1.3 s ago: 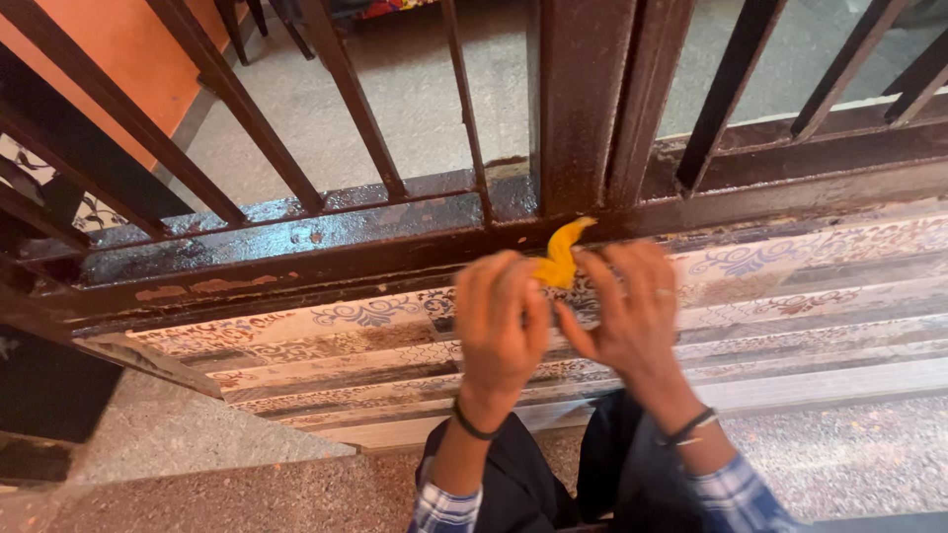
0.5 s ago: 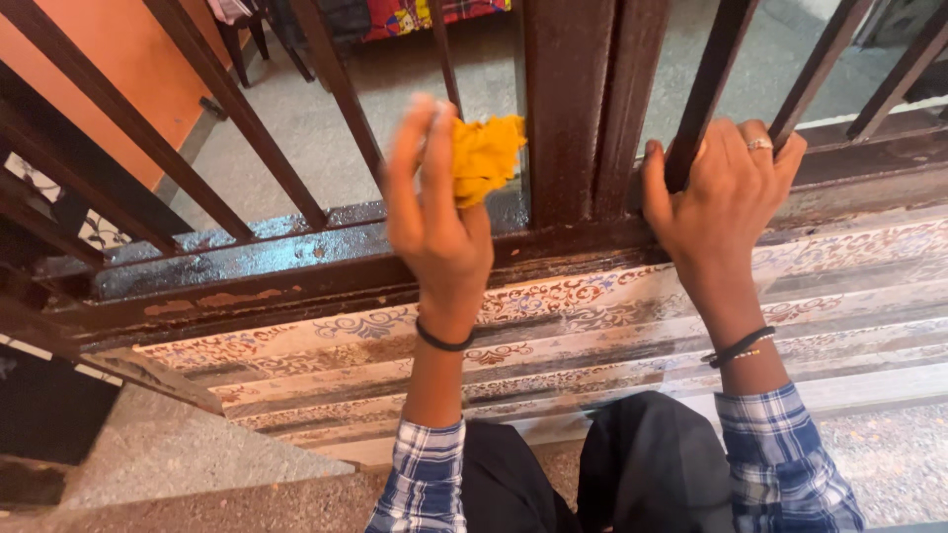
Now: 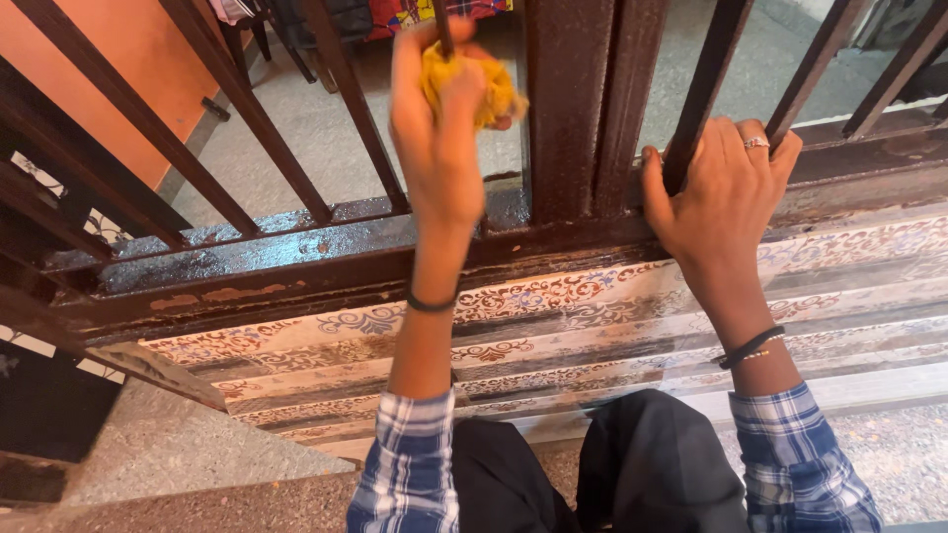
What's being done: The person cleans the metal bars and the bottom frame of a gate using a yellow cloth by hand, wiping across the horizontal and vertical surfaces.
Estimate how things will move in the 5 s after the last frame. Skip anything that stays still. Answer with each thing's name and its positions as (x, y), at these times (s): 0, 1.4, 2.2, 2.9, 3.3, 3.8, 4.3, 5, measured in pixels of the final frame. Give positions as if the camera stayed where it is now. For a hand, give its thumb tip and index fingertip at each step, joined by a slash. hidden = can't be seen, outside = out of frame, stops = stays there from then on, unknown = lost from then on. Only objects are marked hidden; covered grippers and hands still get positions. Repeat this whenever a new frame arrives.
yellow cloth: (477, 86) (465, 109) (460, 119) hidden hidden (605, 152) (615, 118) (382, 135)
left hand: (465, 62)/(467, 35) (469, 35)/(480, 44) (469, 48)/(472, 59) (615, 153)/(593, 92) outside (654, 134)/(588, 46) (654, 100)/(584, 22) (344, 101)/(353, 89)
right hand: (664, 156)/(687, 167) (663, 159)/(688, 173) (663, 159)/(688, 181) (662, 162)/(690, 181) (660, 161)/(690, 172) (659, 159)/(692, 179) (657, 163)/(694, 181) (681, 177)/(716, 142)

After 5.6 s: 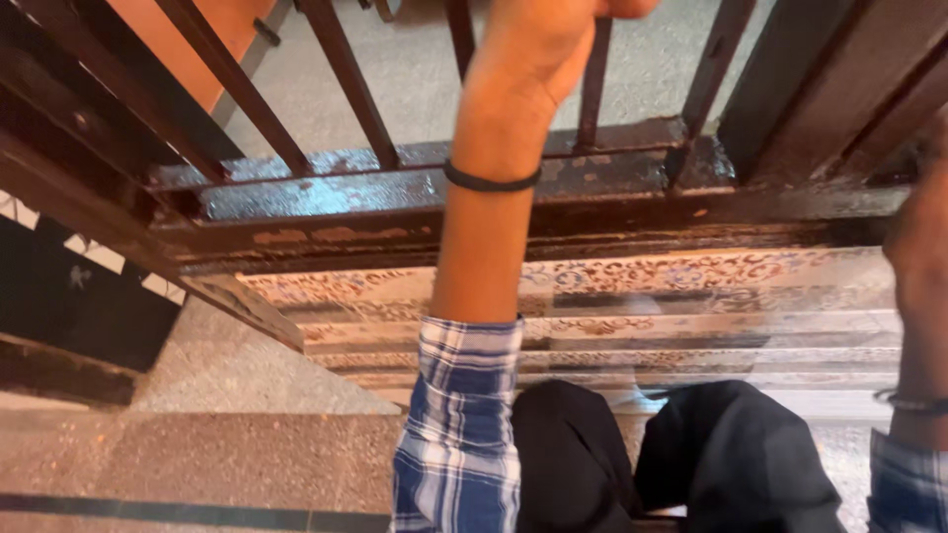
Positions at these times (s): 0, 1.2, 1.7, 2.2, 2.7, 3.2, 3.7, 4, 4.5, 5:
yellow cloth: hidden (541, 46) (503, 88) (294, 12) (119, 34) (268, 107) (136, 99) (184, 141) (250, 230) (571, 170)
left hand: outside outside (482, 70)/(423, 6) (321, 8)/(303, 1) (224, 61)/(201, 17) (283, 103)/(282, 97) (158, 101)/(104, 73) (199, 145)/(160, 118) (289, 220)/(291, 204) (648, 213)/(638, 167)

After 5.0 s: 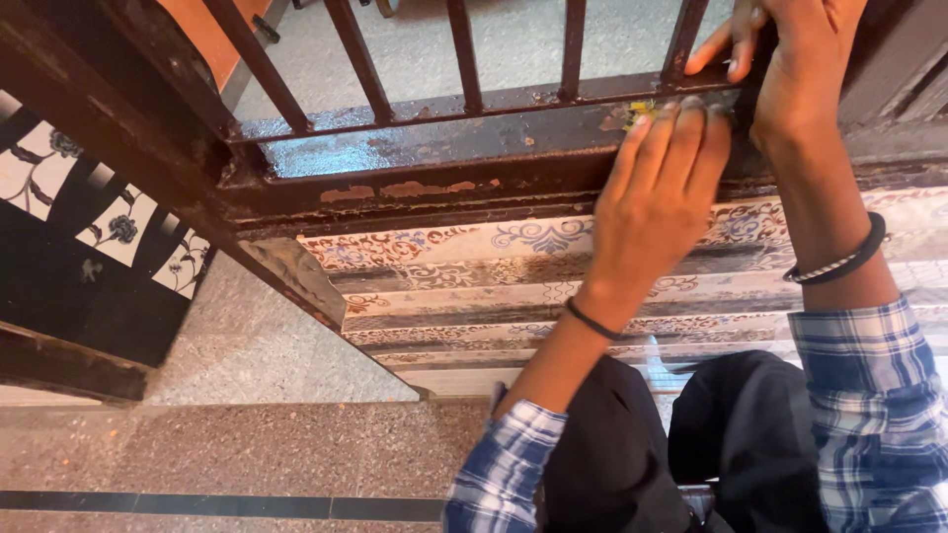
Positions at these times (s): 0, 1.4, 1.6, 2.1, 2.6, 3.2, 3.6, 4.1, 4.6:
yellow cloth: (643, 114) (490, 132) (340, 157) (518, 122) (627, 108) (646, 113) stops
left hand: (722, 152)/(713, 106) (561, 177)/(520, 128) (396, 170)/(370, 147) (614, 149)/(554, 121) (724, 141)/(683, 99) stops
right hand: outside/(760, 34) outside/(747, 43) outside/(749, 42) (916, 112)/outside outside/(770, 4) outside outside outside/(754, 4) outside/(752, 0)

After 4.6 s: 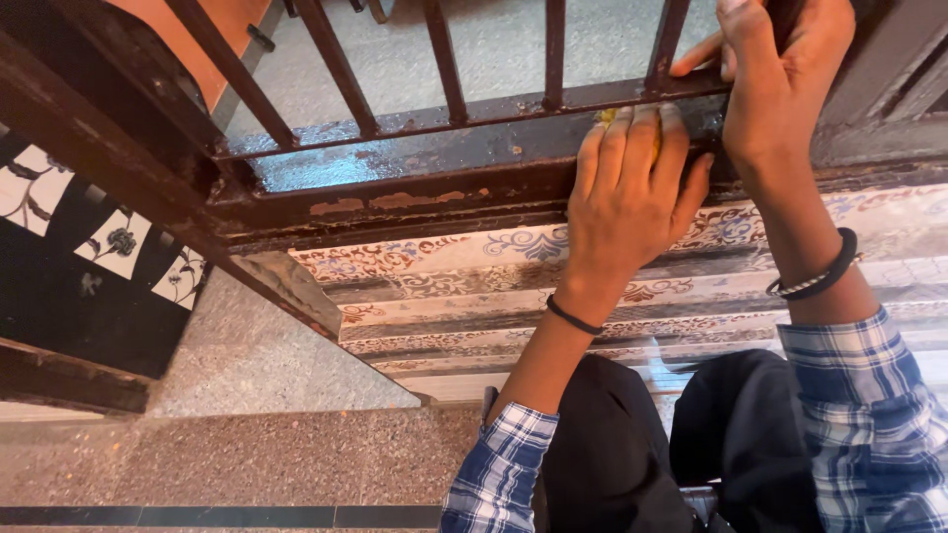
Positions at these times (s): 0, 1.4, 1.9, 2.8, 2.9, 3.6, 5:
yellow cloth: (628, 126) (625, 126) (386, 151) (341, 152) (341, 150) (339, 150) (566, 125)
left hand: (707, 155)/(669, 115) (705, 156)/(669, 115) (442, 163)/(418, 150) (387, 167)/(377, 146) (387, 167)/(377, 146) (385, 166)/(378, 146) (623, 171)/(623, 122)
right hand: outside/(730, 13) outside/(726, 47) (723, 18)/(734, 20) (663, 108)/(689, 69) (663, 109)/(689, 70) (665, 108)/(691, 72) (668, 114)/(697, 73)

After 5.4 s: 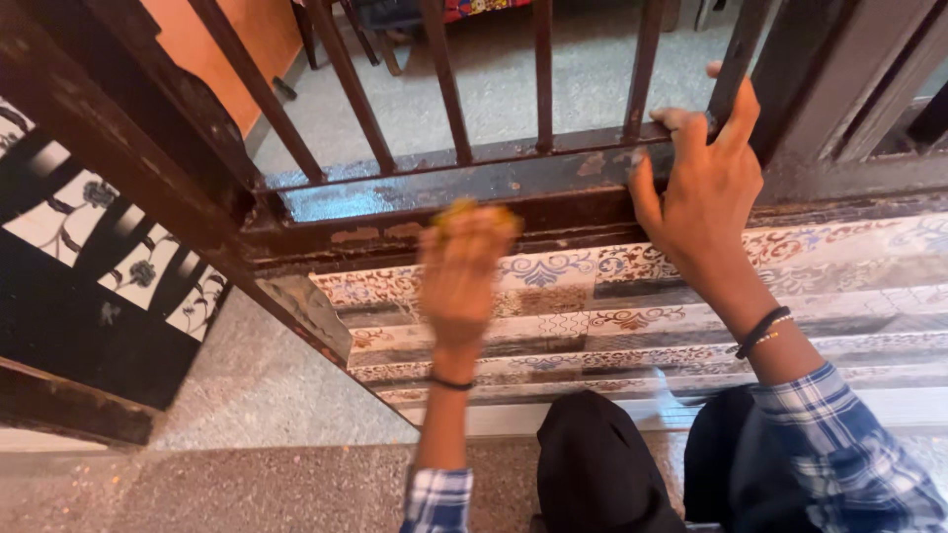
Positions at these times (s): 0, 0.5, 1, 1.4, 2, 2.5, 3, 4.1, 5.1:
yellow cloth: (471, 219) (473, 202) (455, 200) (385, 194) (441, 191) (486, 188) (429, 199) (643, 152) (636, 158)
left hand: (479, 243)/(490, 217) (515, 228)/(516, 195) (471, 196)/(453, 191) (397, 189)/(387, 191) (678, 194)/(662, 158) (492, 204)/(477, 184) (445, 199)/(437, 190) (669, 187)/(660, 147) (662, 190)/(655, 151)
right hand: (647, 155)/(667, 124) (648, 156)/(669, 122) (637, 186)/(666, 112) (601, 226)/(660, 103) (657, 179)/(667, 117) (634, 207)/(667, 135) (628, 222)/(656, 149) (661, 209)/(678, 166) (630, 333)/(637, 317)

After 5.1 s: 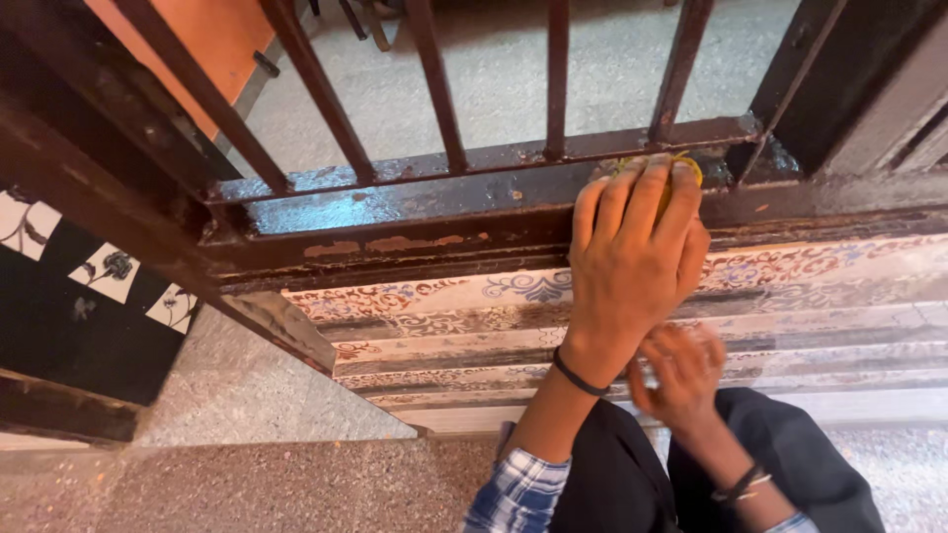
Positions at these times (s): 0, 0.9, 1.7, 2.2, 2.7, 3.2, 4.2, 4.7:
yellow cloth: (664, 172) (320, 220) (381, 119) (434, 30) (459, 34) (418, 27) (351, 124) hidden
left hand: (692, 209)/(688, 164) (353, 234)/(319, 203) outside (363, 12)/(465, 62) outside/(447, 83) (443, 61)/(445, 48) (367, 114)/(358, 116) unknown
right hand: (641, 350)/(649, 334) (641, 189)/(691, 96) (636, 184)/(683, 95) (638, 183)/(688, 104) (637, 183)/(678, 129) (640, 186)/(680, 133) (639, 189)/(683, 134) (638, 193)/(677, 147)

